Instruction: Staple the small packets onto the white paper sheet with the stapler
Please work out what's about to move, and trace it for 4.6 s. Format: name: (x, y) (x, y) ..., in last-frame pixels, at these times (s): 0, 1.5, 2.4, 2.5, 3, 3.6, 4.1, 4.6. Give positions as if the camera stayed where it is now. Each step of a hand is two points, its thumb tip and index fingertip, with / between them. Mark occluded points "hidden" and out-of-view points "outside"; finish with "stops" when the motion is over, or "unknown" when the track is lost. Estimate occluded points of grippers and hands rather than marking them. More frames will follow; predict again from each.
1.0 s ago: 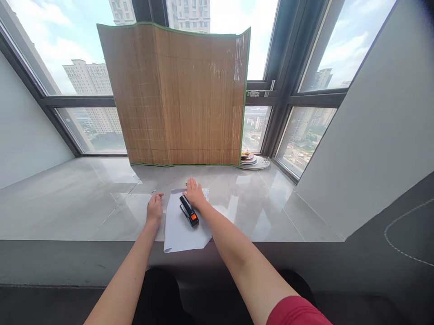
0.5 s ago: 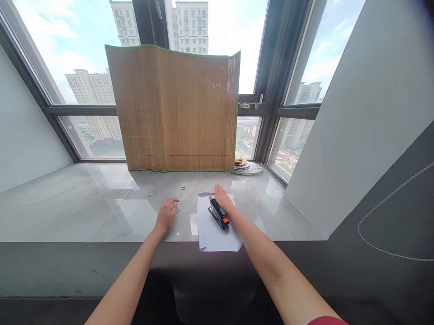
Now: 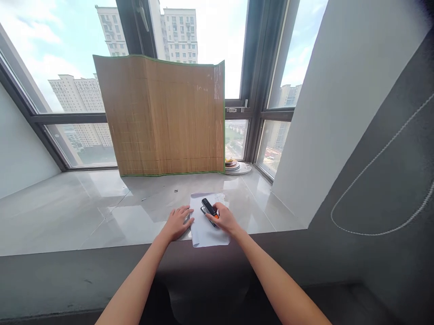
black stapler with orange button: (210, 210) (191, 212) (202, 210) (200, 209) (205, 210) (205, 210) (205, 210) (202, 205)
left hand: (192, 219)/(194, 212) (168, 209)/(175, 205) (175, 207)/(178, 204) (177, 205)/(180, 205) (186, 212)/(190, 217) (174, 205)/(180, 210) (176, 194)/(181, 193) (186, 184)/(186, 186)
right hand: (208, 213)/(212, 212) (199, 212)/(193, 211) (203, 215)/(203, 212) (198, 213)/(200, 206) (186, 215)/(179, 218) (227, 187)/(227, 189) (217, 185)/(216, 186) (206, 211)/(200, 205)

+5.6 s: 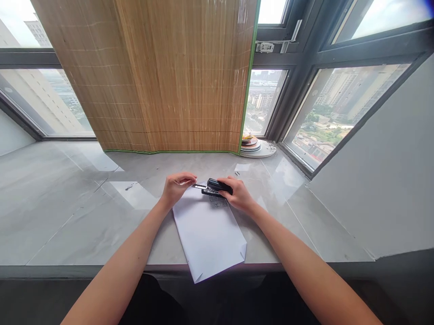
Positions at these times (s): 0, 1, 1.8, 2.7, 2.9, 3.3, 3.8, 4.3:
small strip of staples: (195, 184) (204, 188) (204, 186) (192, 175) (190, 174) (193, 178) (200, 180) hidden
left hand: (197, 181)/(196, 180) (205, 189)/(205, 189) (204, 186)/(203, 185) (193, 176)/(192, 170) (191, 173)/(191, 174) (194, 175)/(193, 175) (199, 180)/(199, 177) (205, 186)/(206, 186)

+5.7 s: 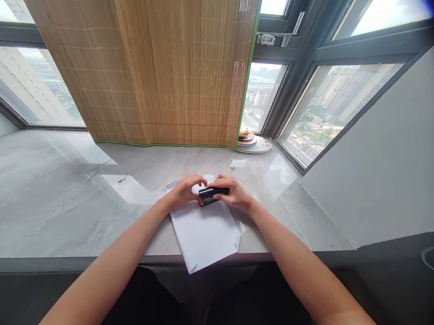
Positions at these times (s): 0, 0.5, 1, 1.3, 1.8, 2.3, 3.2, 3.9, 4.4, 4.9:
black stapler with orange button: (212, 195) (239, 178) (234, 187) (233, 189) (232, 188) (226, 189) (224, 192) (222, 194) (225, 190) (236, 179)
white paper sheet: (203, 223) (207, 216) (201, 217) (200, 222) (206, 221) (206, 224) (213, 226) (213, 227) (212, 226) (208, 220)
left hand: (207, 200)/(205, 187) (189, 177)/(192, 180) (191, 173)/(191, 177) (198, 180)/(201, 178) (214, 217)/(227, 204) (215, 215)/(226, 202) (217, 216)/(226, 205) (216, 216)/(226, 205) (215, 216)/(226, 204) (212, 210)/(222, 194)
right hand: (212, 195)/(206, 188) (238, 180)/(233, 173) (233, 190)/(227, 183) (233, 192)/(223, 184) (230, 190)/(219, 181) (225, 190)/(212, 183) (223, 193)/(208, 187) (222, 194)/(208, 192) (225, 190)/(212, 187) (235, 183)/(231, 175)

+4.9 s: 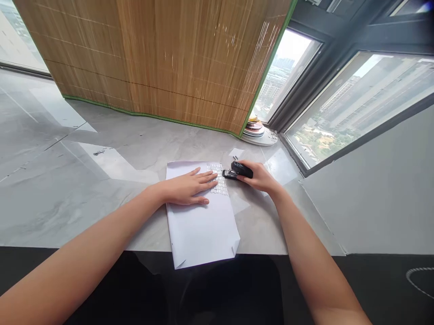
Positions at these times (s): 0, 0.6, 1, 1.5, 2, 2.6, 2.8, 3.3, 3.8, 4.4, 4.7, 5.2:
black stapler with orange button: (238, 172) (190, 179) (236, 181) (228, 181) (228, 181) (166, 170) (166, 177) (163, 177) (163, 177) (160, 176) (159, 176) (173, 153)
white paper sheet: (201, 213) (164, 203) stops
left hand: (209, 203)/(221, 186) (177, 145)/(175, 160) (181, 147)/(178, 162) (172, 141)/(172, 155) (122, 123)/(121, 143) (143, 135)/(139, 144) (143, 135)/(141, 144) (134, 136)/(137, 138) (134, 138)/(137, 135) (131, 138)/(136, 133) (133, 138)/(138, 133) (148, 133)/(163, 133)
right hand: (237, 176)/(233, 166) (193, 187)/(192, 182) (236, 184)/(236, 176) (219, 163)/(220, 155) (163, 152)/(164, 142) (166, 183)/(172, 183) (170, 183)/(167, 177) (186, 175)/(201, 187) (181, 175)/(187, 188) (177, 179)/(193, 188) (163, 178)/(166, 172) (179, 163)/(167, 157)

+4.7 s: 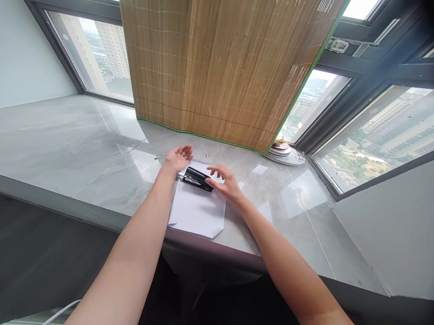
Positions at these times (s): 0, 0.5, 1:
black stapler with orange button: (197, 179) (210, 162) (215, 163)
left hand: (182, 149)/(186, 145) (194, 145)/(204, 146) (201, 150)/(211, 150)
right hand: (205, 180)/(206, 176) (217, 170)/(209, 164) (215, 173)/(205, 169)

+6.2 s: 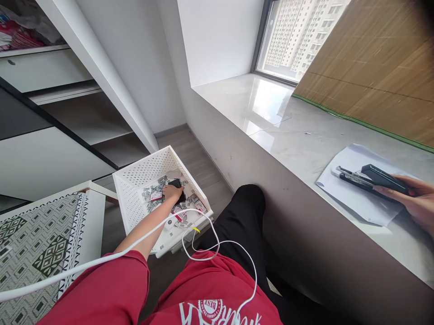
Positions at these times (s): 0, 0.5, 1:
left hand: (183, 186)/(168, 185) (182, 187)/(171, 188) (191, 195)/(193, 194)

